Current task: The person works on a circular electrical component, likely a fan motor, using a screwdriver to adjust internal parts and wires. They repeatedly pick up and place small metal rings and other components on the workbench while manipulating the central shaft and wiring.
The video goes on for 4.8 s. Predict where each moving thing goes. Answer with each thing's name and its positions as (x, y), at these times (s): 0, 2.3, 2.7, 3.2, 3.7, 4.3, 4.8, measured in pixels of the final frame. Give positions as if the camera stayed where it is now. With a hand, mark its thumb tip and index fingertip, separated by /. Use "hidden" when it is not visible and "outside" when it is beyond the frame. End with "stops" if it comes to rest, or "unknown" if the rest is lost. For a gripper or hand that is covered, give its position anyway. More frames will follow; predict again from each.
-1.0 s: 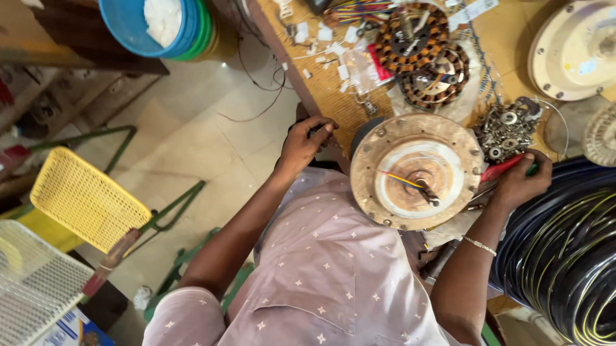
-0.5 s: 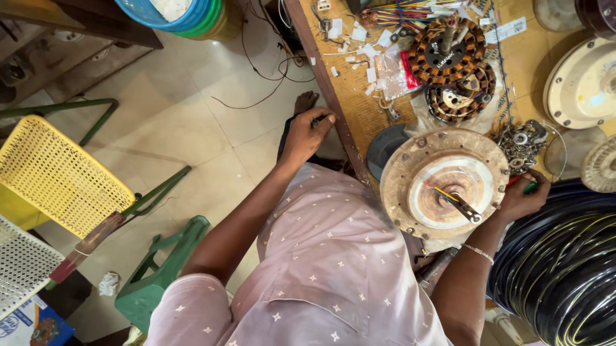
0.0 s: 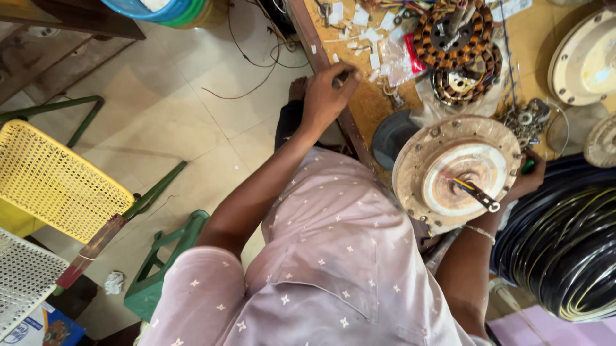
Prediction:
small green-handled screwdriver: (527, 165) (445, 177) (395, 206) (412, 154) (425, 193) (408, 187) (470, 164)
small blue and grey metal part: hidden (311, 65) (313, 59) (320, 56) (329, 79) stops
yellow-handled screwdriver: hidden (501, 194) (501, 194) (501, 194) (501, 194) (501, 194) (468, 157)
left hand: (361, 72)/(357, 69) (347, 45)/(343, 40) (347, 38)/(346, 29) (357, 32)/(353, 21) (362, 61)/(359, 47) (359, 61)/(357, 43) (361, 61)/(356, 48)
right hand: (524, 151)/(526, 148) (452, 172)/(452, 177) (399, 192)/(397, 192) (415, 143)/(427, 146) (429, 181)/(431, 182) (410, 172)/(411, 170) (468, 148)/(482, 154)

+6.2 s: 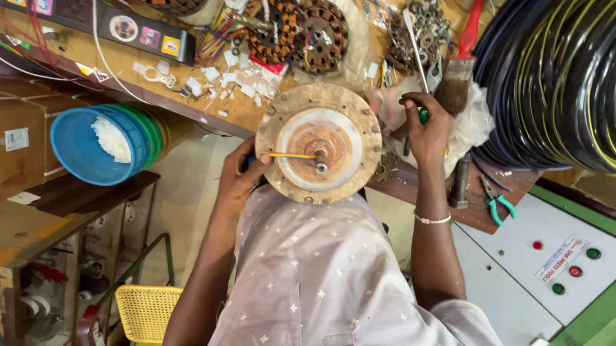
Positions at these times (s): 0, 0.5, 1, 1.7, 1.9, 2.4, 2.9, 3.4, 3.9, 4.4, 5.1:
small green-handled screwdriver: (423, 114) (345, 50) (381, 58) (432, 68) (433, 57) (467, 61) (452, 50) (464, 56) (476, 62) (469, 19) (465, 24)
small blue and grey metal part: (246, 163) (255, 164) (261, 169) (260, 168) stops
bunch of metal washers and parts on a wire loop: (420, 38) (420, 38) (420, 38) (420, 38) (420, 38) (420, 38) (420, 38) (427, 29) (431, 35) (431, 38) (432, 44)
small dark copper-wound stator: (321, 37) (325, 42) (325, 64) (324, 58) stops
left hand: (268, 157)/(272, 137) (277, 161)/(277, 139) (284, 166)/(280, 142) (283, 163)/(280, 139) (282, 162)/(281, 139) (283, 159)/(282, 139) (284, 161)/(283, 140) (284, 159)/(282, 140) (285, 161)/(283, 139) (284, 164)/(282, 142) (280, 162)/(281, 140)
right hand: (407, 101)/(406, 96) (322, 54)/(322, 31) (318, 105)/(313, 85) (413, 53)/(418, 47) (426, 52)/(439, 31) (457, 51)/(453, 43) (430, 40)/(446, 31) (400, 53)/(410, 27) (457, 43)/(461, 31) (440, 35)/outside (436, 54)/(445, 4)

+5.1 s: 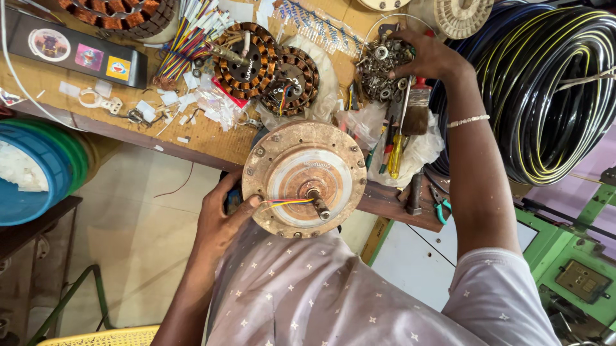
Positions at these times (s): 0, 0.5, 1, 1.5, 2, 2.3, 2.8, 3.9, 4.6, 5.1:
small green-handled screwdriver: (412, 52) (410, 55) (407, 57) (405, 60) (413, 51) (408, 49) (406, 47) hidden (412, 167) (411, 159)
small blue and grey metal part: (233, 200) (232, 199) (234, 198) (230, 198) (229, 198) (232, 200) (230, 200) (226, 203) stops
bunch of metal washers and parts on a wire loop: (384, 66) (382, 68) (383, 66) (375, 65) (383, 66) (383, 72) (378, 69) (374, 69) (374, 82) (374, 82)
left hand: (260, 199)/(253, 170) (260, 198)/(254, 169) (262, 199)/(255, 169) (259, 198)/(253, 170) (256, 199)/(252, 169) (259, 200)/(255, 168) (258, 201)/(251, 168) (252, 201)/(243, 167) (250, 202)/(240, 169) (248, 199)/(236, 167)
right hand: (389, 77)/(394, 31) (388, 55)/(400, 45) (389, 77)/(388, 71) (391, 57)/(399, 53) (389, 63)/(398, 29) (390, 72)/(396, 30) (390, 76)/(388, 28) (335, 87)/(358, 58) (403, 151)/(400, 149) (400, 143)/(400, 142)

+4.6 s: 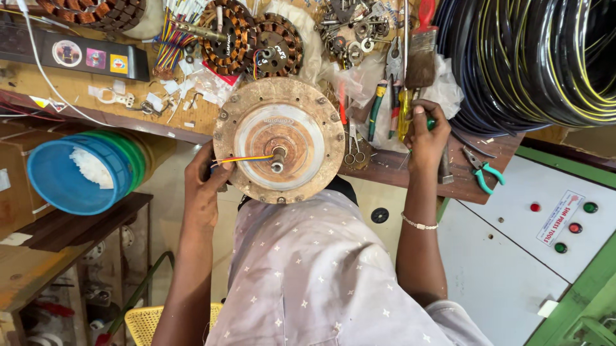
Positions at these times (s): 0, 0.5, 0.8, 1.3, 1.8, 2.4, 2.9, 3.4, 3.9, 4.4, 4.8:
small green-handled screwdriver: (430, 123) (423, 112) (436, 104) (428, 105) (390, 71) (427, 76) hidden hidden hidden (412, 64) (391, 65)
bunch of metal washers and parts on a wire loop: (354, 29) (354, 29) (354, 29) (354, 29) (354, 29) (354, 29) (359, 23) (354, 10) outside (391, 9) (367, 11)
right hand: (416, 107)/(413, 105) (406, 96)/(407, 94) (419, 83)/(419, 83) (413, 89)/(411, 87) (376, 59)/(380, 48) (406, 58)/(407, 44) (349, 57)/outside (353, 40)/outside outside (418, 3)/(413, 16) (397, 7)/(389, 19)

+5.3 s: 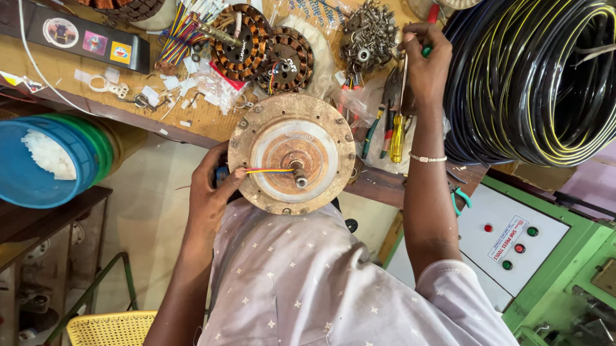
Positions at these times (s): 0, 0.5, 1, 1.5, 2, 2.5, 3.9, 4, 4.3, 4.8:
small green-handled screwdriver: (425, 51) (404, 46) (414, 51) hidden hidden hidden (365, 178) (360, 181) stops
small blue and grey metal part: (221, 174) (220, 175) (226, 172) (218, 174) (221, 178) (220, 177) (261, 208) (288, 204) (289, 193) (289, 197)
left hand: (245, 171)/(239, 143) (244, 171)/(239, 144) (249, 171)/(242, 141) (243, 174)/(235, 143) (244, 177)/(238, 148) (244, 175)/(237, 148) (287, 194)/(279, 175) (311, 190)/(312, 166) (315, 179)/(316, 160) (317, 178)/(317, 161)
right hand: (407, 36)/(406, 30) (390, 35)/(389, 29) (399, 42)/(398, 31) (387, 35)/(392, 25) (387, 29)/(389, 25) (392, 25)/(395, 21) (337, 172)/(341, 165) (332, 172)/(338, 167) (333, 174)/(350, 149) (330, 173)/(345, 146)

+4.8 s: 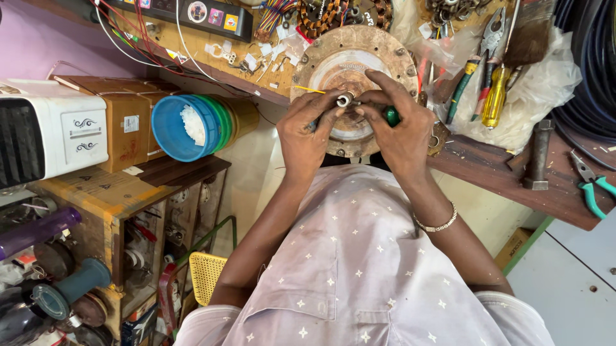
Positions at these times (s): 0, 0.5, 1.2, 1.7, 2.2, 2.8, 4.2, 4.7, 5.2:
small green-handled screwdriver: (391, 115) (384, 115) (393, 115) (391, 118) (391, 118) hidden (468, 97) (492, 67) outside
small blue and grey metal part: (312, 126) (312, 125) (310, 124) (314, 122) (314, 122) (316, 121) (316, 122) (285, 152) (267, 140)
small metal ring: (353, 102) (350, 99) (358, 98) (351, 96) (350, 97) (349, 100) (341, 100) (343, 95) (343, 95)
left hand: (342, 109)/(339, 88) (342, 108)/(338, 88) (342, 110)/(338, 89) (343, 109)/(339, 89) (342, 109)/(339, 89) (344, 108)/(341, 89) (340, 112)/(339, 91) (259, 123)/(283, 116) (226, 116)/(266, 117)
right hand: (359, 108)/(371, 72) (358, 102)/(364, 97) (363, 104)/(365, 90) (363, 102)/(365, 95) (364, 102)/(367, 88) (361, 102)/(367, 92) (441, 80)/(443, 76) (470, 61)/(475, 53) outside

